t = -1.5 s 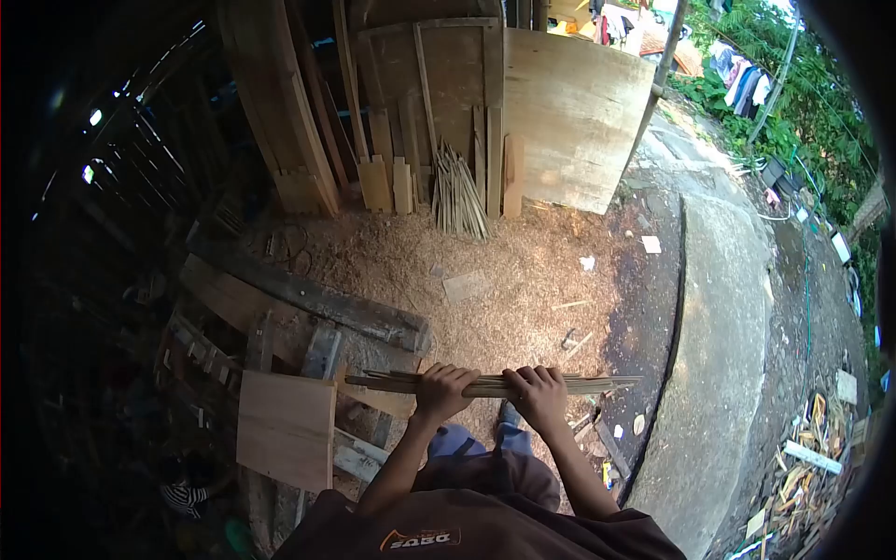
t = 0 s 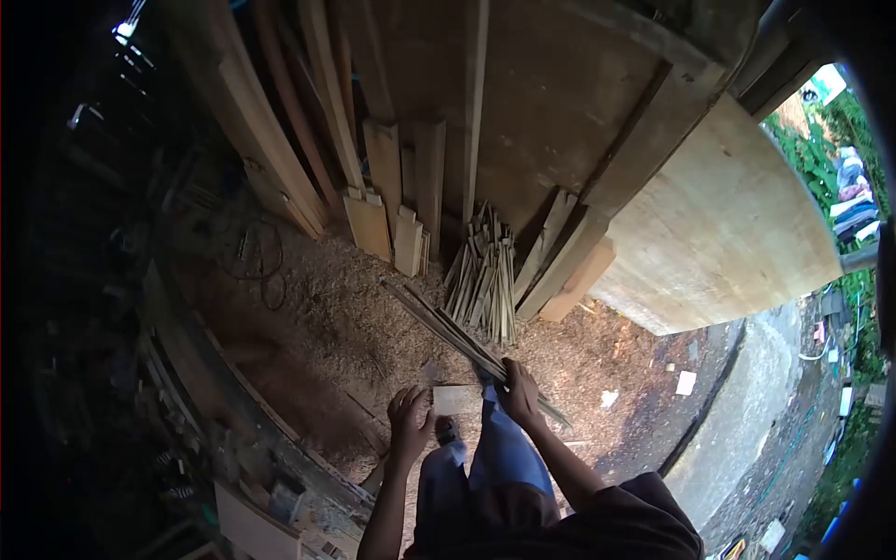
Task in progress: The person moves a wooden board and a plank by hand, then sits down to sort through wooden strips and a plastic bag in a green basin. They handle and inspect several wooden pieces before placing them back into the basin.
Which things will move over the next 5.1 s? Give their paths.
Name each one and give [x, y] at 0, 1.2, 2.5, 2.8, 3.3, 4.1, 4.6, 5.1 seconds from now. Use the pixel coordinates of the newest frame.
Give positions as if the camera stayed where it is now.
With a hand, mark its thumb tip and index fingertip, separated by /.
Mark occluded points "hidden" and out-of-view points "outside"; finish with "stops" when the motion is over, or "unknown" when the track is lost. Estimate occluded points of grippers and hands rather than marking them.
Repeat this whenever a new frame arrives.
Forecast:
bundle of thin wooden strips: [473, 350] [487, 258] hidden hidden hidden hidden hidden hidden
left hand: [431, 410]/[425, 388] [476, 307]/[473, 292] [311, 507]/[305, 506] [337, 541]/[332, 541] [373, 556]/[369, 557] outside outside/[281, 556] outside
right hand: [496, 379]/[503, 359] [504, 310]/[506, 294] [341, 469]/[343, 463] [336, 516]/[333, 510] [380, 524]/[372, 516] outside/[323, 557] [307, 549]/[295, 538] [291, 539]/[280, 521]

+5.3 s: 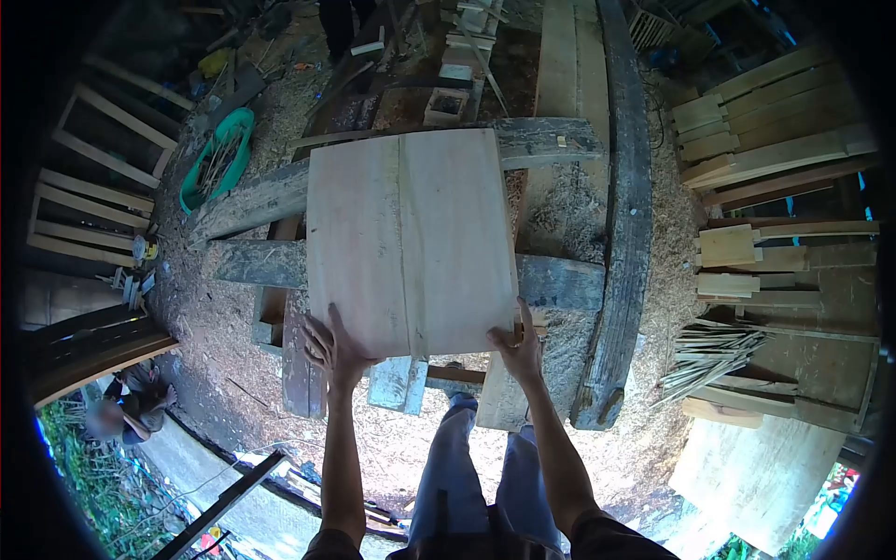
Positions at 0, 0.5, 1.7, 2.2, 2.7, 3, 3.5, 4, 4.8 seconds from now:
square pale wooden board: [410, 244] [470, 253] [545, 249] [567, 281] [651, 327] [688, 359] [737, 439] [752, 387] [774, 311]
left hand: [383, 357]/[326, 308] [432, 361]/[398, 315] [526, 367]/[498, 331] [532, 398]/[531, 371] [605, 439]/[621, 429] [690, 446]/[704, 434] [768, 449]/[777, 431] [791, 369]/[796, 359] [798, 266]/[800, 262]
right hand: [489, 333]/[523, 298] [548, 349]/[578, 318] [617, 331]/[640, 314] [649, 368]/[663, 352] [737, 420]/[755, 399] [767, 417]/[775, 411] [782, 481]/[793, 472] [788, 416]/[792, 410] [806, 324]/[807, 324]

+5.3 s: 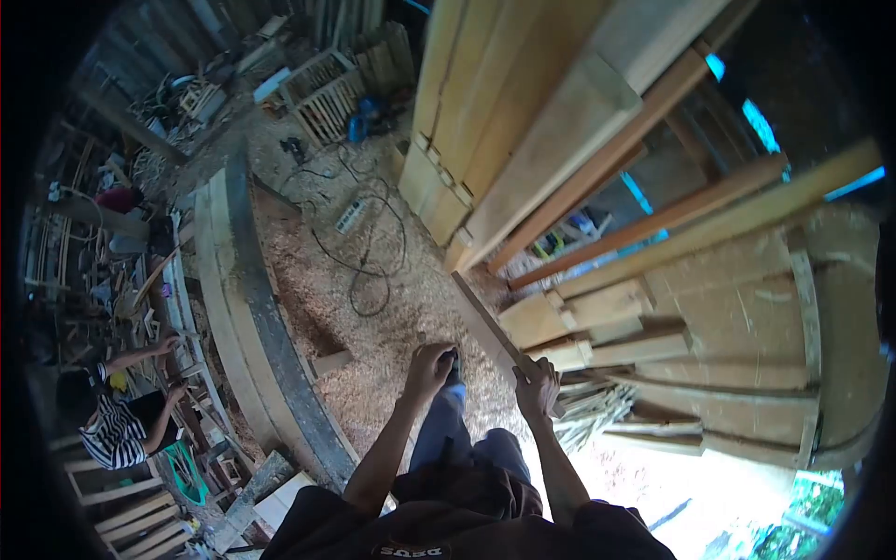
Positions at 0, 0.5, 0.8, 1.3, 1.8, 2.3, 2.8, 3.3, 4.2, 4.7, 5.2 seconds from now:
square pale wooden board: [498, 339] [419, 202] [413, 199] [427, 194] stops
square pale wooden board: [284, 504] [284, 504] [284, 504] [284, 504] [284, 504] [284, 504] [284, 504] [284, 504] [316, 541] outside outside
left hand: [451, 359]/[452, 345] [385, 270]/[379, 256] [381, 229]/[378, 219] unknown
right hand: [516, 371]/[523, 360] [426, 217]/[431, 206] [415, 197]/[422, 191] [432, 201]/[431, 185] [435, 258]/[430, 239] [467, 466]/[460, 453] [490, 548]/[481, 542] outside outside outside outside

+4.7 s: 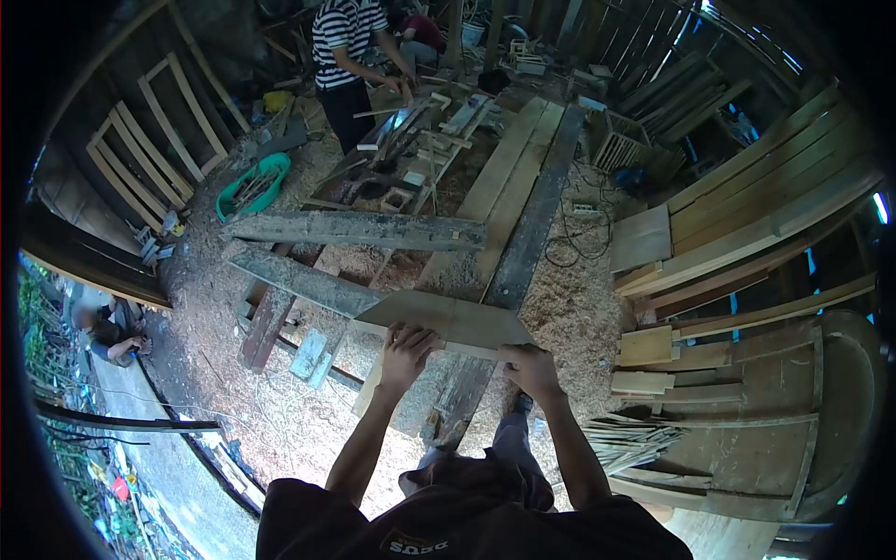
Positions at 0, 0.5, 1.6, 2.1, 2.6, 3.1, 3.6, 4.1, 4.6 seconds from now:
square pale wooden board: [448, 322] [506, 289] [579, 276] [646, 242] [662, 216] [647, 224] [633, 231] [640, 236] [640, 236]
left hand: [432, 348]/[435, 337] [521, 274]/[522, 264] [606, 261]/[603, 244] [669, 227]/[673, 219] [669, 193]/[669, 187] [644, 189]/[643, 187] [629, 202]/[628, 201] [633, 204]/[632, 203] [650, 199]/[649, 197]
right hand: [506, 366]/[502, 348] [580, 295]/[578, 273] [627, 270]/[629, 255] [685, 236]/[688, 231] [689, 215]/[692, 213] [665, 211]/[669, 214] [652, 223]/[657, 223] [645, 221]/[649, 219] [655, 219]/[657, 215]

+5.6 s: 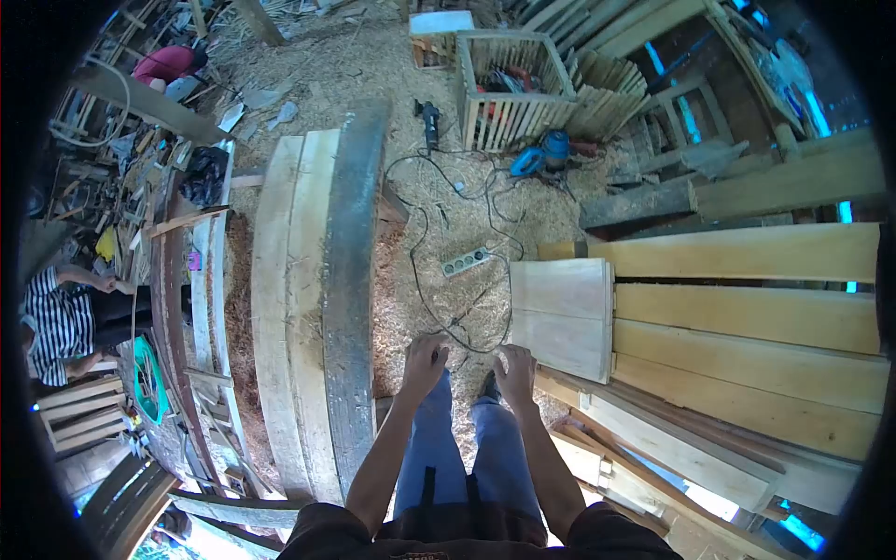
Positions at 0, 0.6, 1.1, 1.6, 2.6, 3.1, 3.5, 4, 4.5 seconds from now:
left hand: [445, 350]/[444, 339] [444, 344]/[440, 333] [469, 269]/[463, 255] [473, 268]/[467, 255] [544, 451]/[541, 437] [537, 559]/[533, 559] outside outside outside
right hand: [494, 358]/[497, 345] [495, 336]/[498, 322] [483, 267]/[487, 259] [488, 250]/[494, 248] [575, 454]/[583, 443] [573, 546]/[580, 540] outside outside outside

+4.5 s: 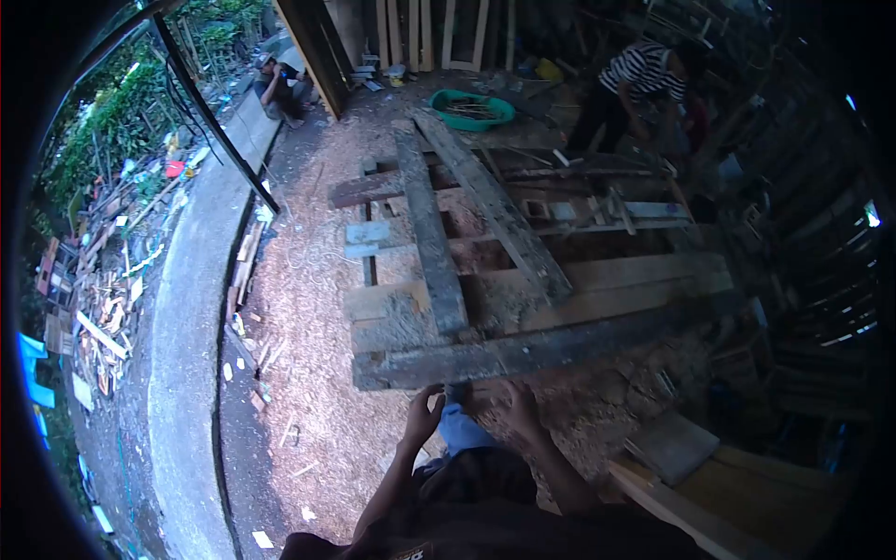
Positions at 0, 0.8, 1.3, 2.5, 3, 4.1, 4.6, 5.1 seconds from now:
weathered dark gray plank: [428, 228] [426, 224] [408, 231] [410, 234] [410, 234] [420, 232] stops
weathered gray plank with small block: [493, 203] [493, 203] [493, 203] [475, 208] [474, 212] [471, 208] stops
left hand: [444, 397]/[441, 387] [407, 291]/[409, 284] [376, 316]/[379, 310] [489, 288]/[489, 280] [472, 303]/[470, 293] [427, 316]/[407, 300] [287, 341]/[282, 342] [253, 293]/[255, 291]
right hand: [492, 403]/[500, 384] [425, 298]/[444, 269] [398, 314]/[409, 287] [493, 296]/[513, 268] [483, 308]/[504, 283] [463, 307]/[476, 283] [329, 337]/[334, 328] [295, 289]/[300, 278]

